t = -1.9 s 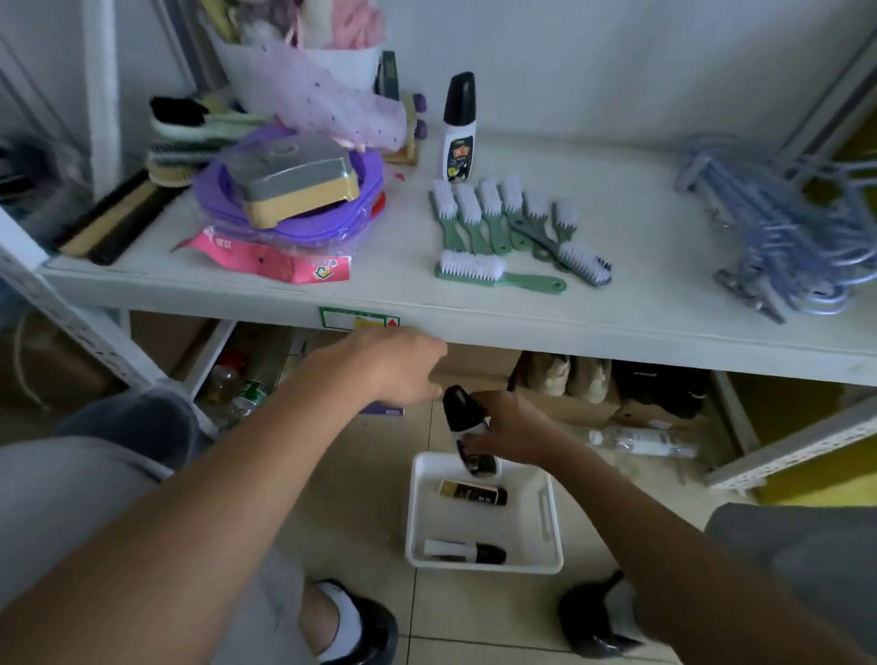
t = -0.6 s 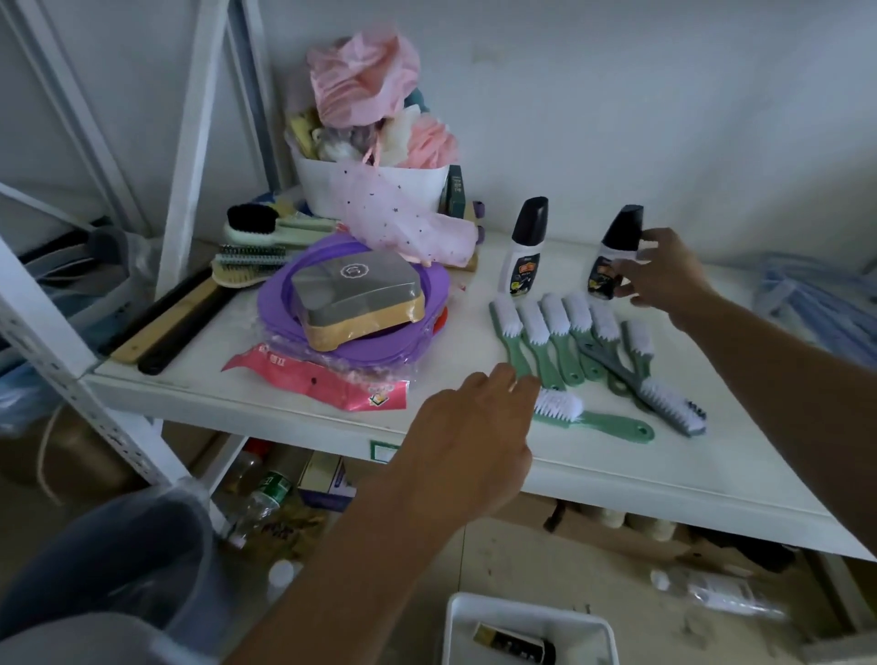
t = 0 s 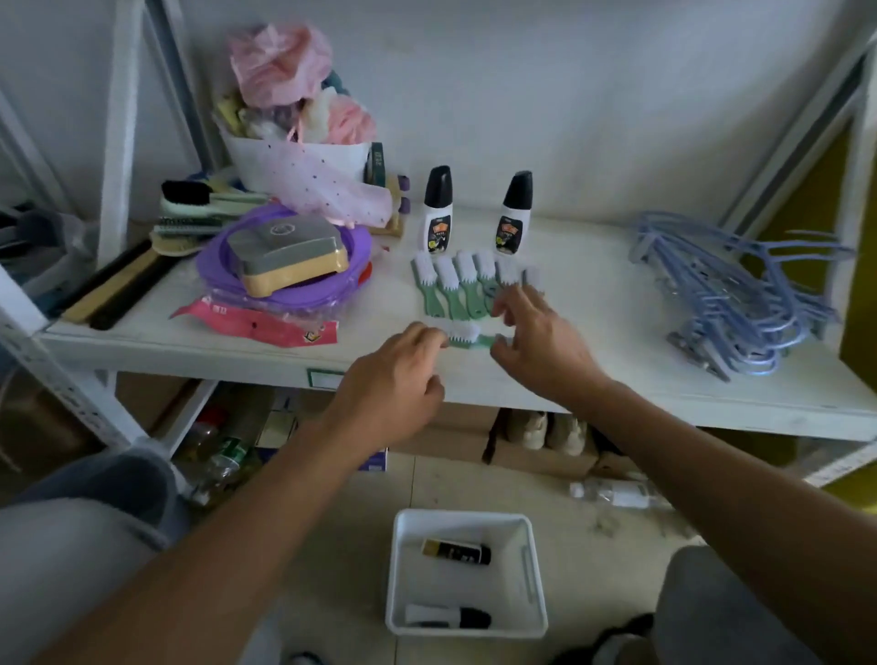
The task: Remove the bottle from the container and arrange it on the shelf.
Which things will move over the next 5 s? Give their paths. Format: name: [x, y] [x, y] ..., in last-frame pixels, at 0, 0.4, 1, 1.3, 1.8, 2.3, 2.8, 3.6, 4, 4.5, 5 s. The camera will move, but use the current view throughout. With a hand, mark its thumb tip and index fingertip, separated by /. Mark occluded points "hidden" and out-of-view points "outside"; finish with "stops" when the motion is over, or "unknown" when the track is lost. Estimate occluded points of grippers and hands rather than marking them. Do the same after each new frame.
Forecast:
white bottle with black cap: [447, 617] [447, 617] [434, 619] [426, 589] [435, 496] [563, 272] [553, 221] [541, 228] stops
black and gold tube: [456, 551] [456, 551] [456, 551] [456, 551] [456, 551] [456, 551] [456, 551] [456, 551] [456, 551] [442, 551] [444, 568]
left hand: [440, 374]/[446, 346] [433, 457]/[425, 442] [435, 462]/[434, 447] [429, 460]/[423, 444] [426, 434]/[414, 422] [449, 339]/[447, 304] [489, 331]/[498, 299] [465, 372]/[474, 348] [428, 460]/[440, 414] [438, 482]/[472, 426] [434, 485]/[466, 436]
right hand: [497, 336]/[497, 311] [461, 513]/[457, 496] [453, 612]/[446, 597] [431, 598]/[439, 581] [433, 504]/[437, 485] [559, 260]/[574, 215] [555, 212]/[570, 175] [551, 301]/[563, 274] [474, 494]/[488, 505] [453, 551]/[460, 531] [457, 579]/[457, 554]

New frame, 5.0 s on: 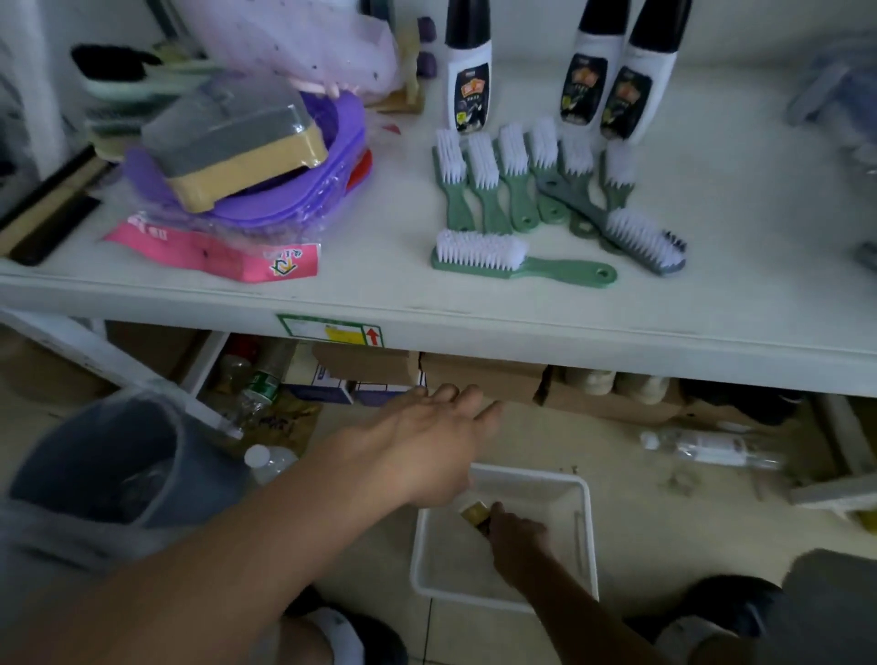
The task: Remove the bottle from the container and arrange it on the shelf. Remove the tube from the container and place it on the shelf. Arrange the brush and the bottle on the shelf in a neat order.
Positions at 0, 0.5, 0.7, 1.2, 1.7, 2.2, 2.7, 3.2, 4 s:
black and gold tube: [484, 521] [523, 410] [625, 290] [738, 69] [723, 64] stops
dark gray-blue brush: [612, 224] [612, 224] [612, 224] [612, 224] [612, 224] [612, 224] [612, 224] [612, 224] [634, 204]
green brush with white bristles: [523, 263] [523, 263] [523, 263] [523, 263] [523, 263] [530, 257] [519, 268] [737, 161] outside
left hand: [458, 462]/[505, 397] [522, 429]/[505, 400] [543, 337]/[515, 308] [559, 180]/[542, 139] [508, 175]/[507, 146] [493, 223]/[496, 185] [491, 216]/[511, 186] [482, 215]/[478, 200] [523, 247]/[498, 181]
right hand: [497, 537]/[498, 509] [516, 445]/[542, 398] [605, 321]/[651, 268] [734, 85]/[755, 55] [702, 96]/[742, 77] [536, 247]/[533, 213] [538, 302]/[522, 241] [681, 211]/[714, 149] [606, 238]/[617, 198]

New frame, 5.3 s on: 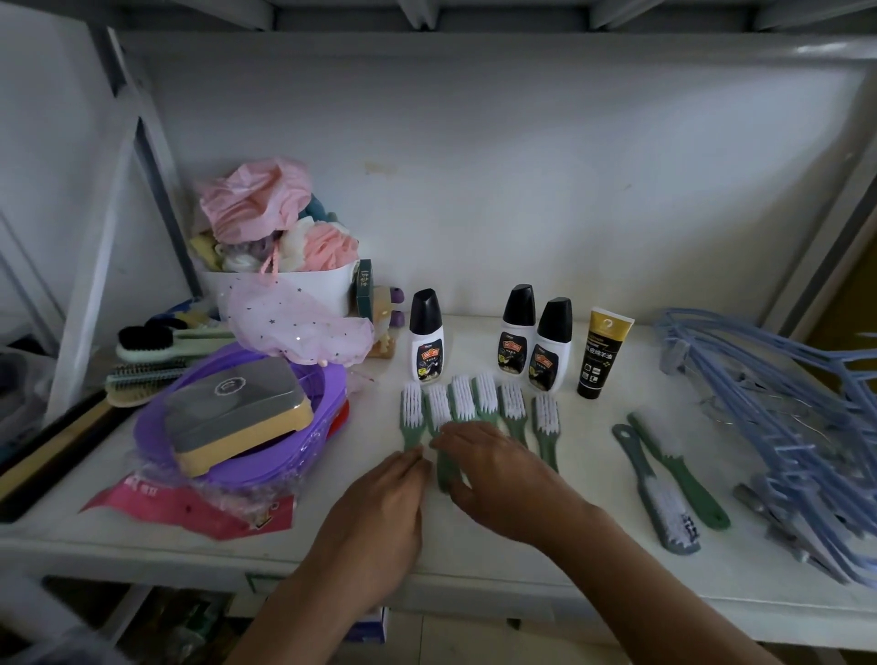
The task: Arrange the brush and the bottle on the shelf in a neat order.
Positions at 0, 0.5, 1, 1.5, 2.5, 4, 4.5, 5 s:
green brush with white bristles: [412, 424] [403, 426] [400, 454] [398, 472] [405, 471] [392, 460] stops
green brush with white bristles: [441, 422] [464, 427] [524, 456] [496, 464] [446, 472] [428, 461] stops
green brush with white bristles: [466, 407] [495, 422] [554, 448] [547, 444] [547, 444] [547, 444] [548, 459] [510, 462]
green brush with white bristles: [488, 406] [519, 420] [583, 453] [552, 451] stops
green brush with white bristles: [515, 417] [550, 436] [615, 464] [608, 466] [585, 471] stops
green brush with white bristles: [547, 431] [580, 453] [649, 478] [616, 469] stops
left hand: [419, 498]/[436, 458] [401, 501]/[425, 448] [410, 530]/[425, 485] [419, 458]/[397, 421] [421, 459]/[410, 399] [416, 434]/[391, 388] [412, 401]/[398, 396] [415, 401]/[400, 403]
right hand: [444, 479]/[430, 440] [457, 504]/[464, 439] [502, 536]/[510, 476] [489, 438]/[496, 389] [448, 456]/[441, 398] [435, 441]/[428, 388] [549, 452]/[540, 392] [510, 456]/[499, 398]

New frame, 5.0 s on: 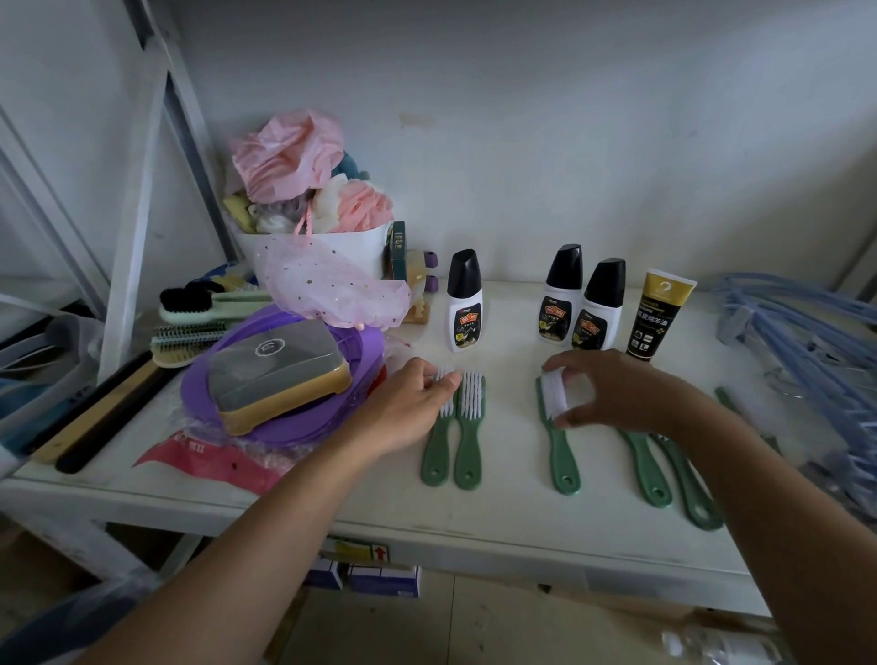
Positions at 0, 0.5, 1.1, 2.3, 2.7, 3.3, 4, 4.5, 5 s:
green brush with white bristles: [558, 431] [517, 435] [502, 432] stops
green brush with white bristles: [640, 451] [640, 451] [640, 451] [636, 439] [576, 433] [531, 432] stops
green brush with white bristles: [685, 479] [685, 479] [685, 479] [685, 479] [685, 479] [685, 479] [685, 479] [685, 479] [700, 507]
left hand: [455, 367]/[438, 369] [454, 370]/[436, 371] [456, 370]/[436, 370] [458, 372]/[438, 375] [458, 373]/[438, 380] [458, 372]/[439, 378] [437, 374]/[440, 378] stops
right hand: [555, 425]/[542, 365] [513, 430]/[504, 375] [495, 423]/[491, 370] [632, 438]/[605, 370] [568, 425]/[551, 366] [525, 423]/[514, 364] [524, 422]/[514, 365] [571, 398]/[566, 356] [676, 484]/[641, 412]

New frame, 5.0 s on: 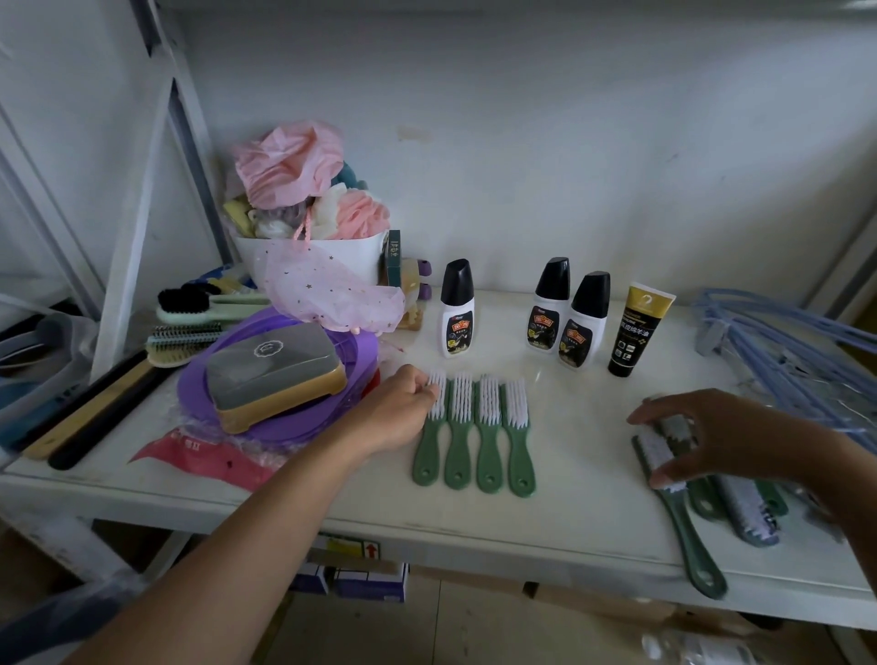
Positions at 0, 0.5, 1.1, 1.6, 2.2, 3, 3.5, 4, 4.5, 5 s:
green brush with white bristles: [676, 507] [633, 477] [552, 441] stops
green brush with white bristles: [695, 476] [695, 476] [695, 476] [695, 476] [681, 464] [665, 451] [584, 445] stops
right hand: [653, 485]/[623, 417] [610, 460]/[586, 402] [539, 425]/[530, 373] [536, 420]/[526, 369] [544, 414]/[541, 357] [655, 440]/[638, 390] [574, 426]/[567, 385] [569, 424]/[562, 383] [590, 407]/[592, 377] [722, 442]/[697, 441]

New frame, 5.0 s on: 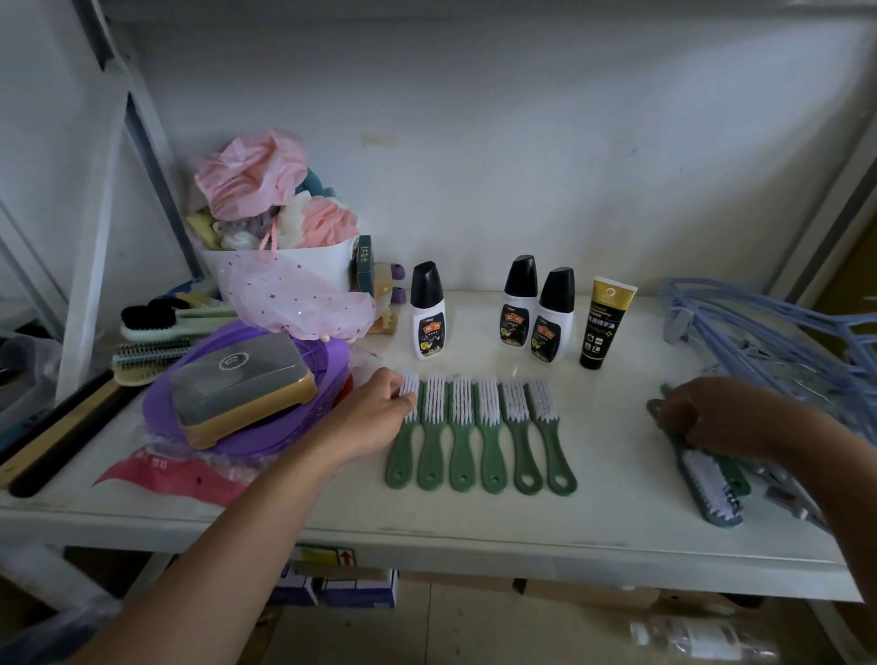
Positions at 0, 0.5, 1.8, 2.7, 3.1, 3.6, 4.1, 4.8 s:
dark gray-blue brush: [696, 465] [649, 457] [608, 390] [601, 430] [594, 430] [592, 433] [579, 435] [578, 435]
right hand: [687, 427]/[664, 428] [668, 455]/[623, 436] [626, 388]/[634, 386] [600, 432]/[621, 416] [565, 401]/[567, 360] [568, 401]/[560, 368] [562, 400]/[562, 375] [701, 381]/[691, 372]

